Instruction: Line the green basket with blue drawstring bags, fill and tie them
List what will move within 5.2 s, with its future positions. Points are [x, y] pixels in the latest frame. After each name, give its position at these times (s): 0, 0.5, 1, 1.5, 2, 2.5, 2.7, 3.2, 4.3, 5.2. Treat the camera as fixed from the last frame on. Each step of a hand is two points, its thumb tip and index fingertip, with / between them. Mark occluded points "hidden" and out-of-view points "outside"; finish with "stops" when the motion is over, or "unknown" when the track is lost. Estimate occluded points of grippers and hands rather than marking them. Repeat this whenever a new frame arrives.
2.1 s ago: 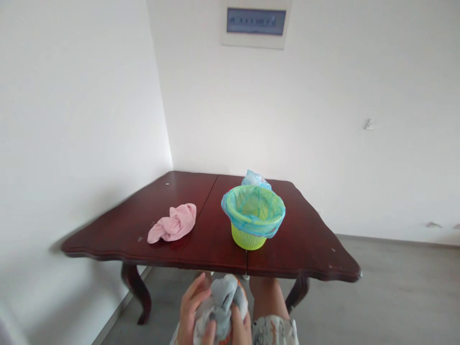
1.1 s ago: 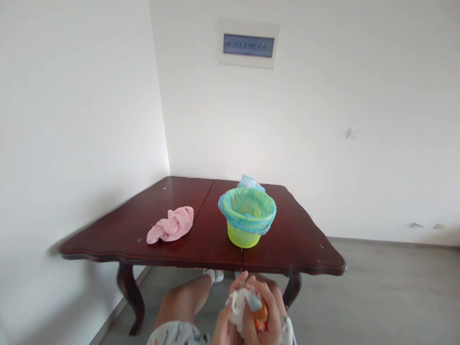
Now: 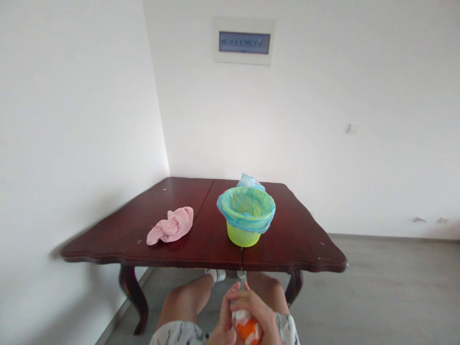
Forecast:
crumpled white and orange trash wad: [246, 326] [245, 261] [249, 211] [249, 211] [249, 211] hidden hidden hidden hidden hidden
blue bag with red drawstring: [246, 210] [246, 210] [246, 210] [247, 209] [249, 209] [252, 207] [252, 202] [251, 196] [254, 201] [264, 201]
left hand: [238, 324]/[239, 290] [236, 279]/[236, 250] [235, 228]/[234, 197] [229, 224]/[230, 220] [238, 218]/[238, 219] [230, 201]/[219, 201] [228, 185]/[219, 192] [218, 188]/[220, 177] [256, 167]/[245, 143] [261, 193]/[260, 174]
right hand: [237, 316]/[228, 312] [252, 323]/[267, 266] [272, 281]/[274, 266] [262, 234]/[259, 225] [263, 225]/[261, 227] [276, 198]/[284, 205] [275, 187]/[282, 198] [281, 184]/[287, 185] [268, 182]/[282, 150] [314, 161]/[301, 181]

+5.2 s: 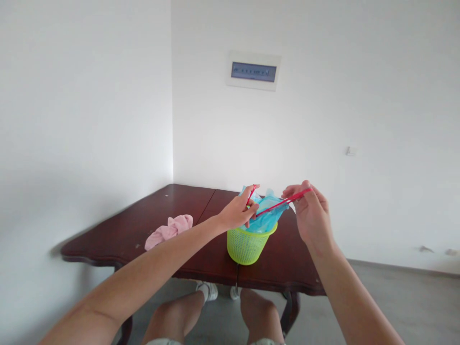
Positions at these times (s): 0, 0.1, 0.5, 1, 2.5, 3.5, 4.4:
blue bag with red drawstring: [263, 214] [264, 214] [262, 219] [252, 228] [254, 229] [248, 228] [245, 165]
left hand: [261, 206]/[260, 188] [261, 206]/[261, 187] [267, 210]/[266, 188] [267, 196]/[269, 206] [257, 211]/[264, 208] [250, 235]/[247, 230] [213, 235]/[212, 228]
right hand: [307, 180]/[296, 197] [307, 184]/[288, 206] [281, 203]/[281, 210] [256, 217]/[255, 201] [266, 207]/[259, 208] [258, 210]/[256, 217] [240, 159]/[245, 143]

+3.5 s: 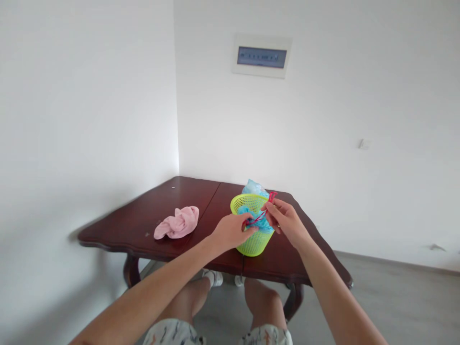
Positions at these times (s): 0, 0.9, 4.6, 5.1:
blue bag with red drawstring: [255, 221] [253, 158] [226, 200] [226, 200]
pink cloth: [178, 223] [178, 223] hidden [357, 260]
left hand: [257, 228]/[253, 224] [219, 227]/[218, 220] [251, 234]/[239, 222] [251, 222]/[237, 205]
right hand: [265, 203]/[263, 211] [247, 151]/[252, 134] unknown

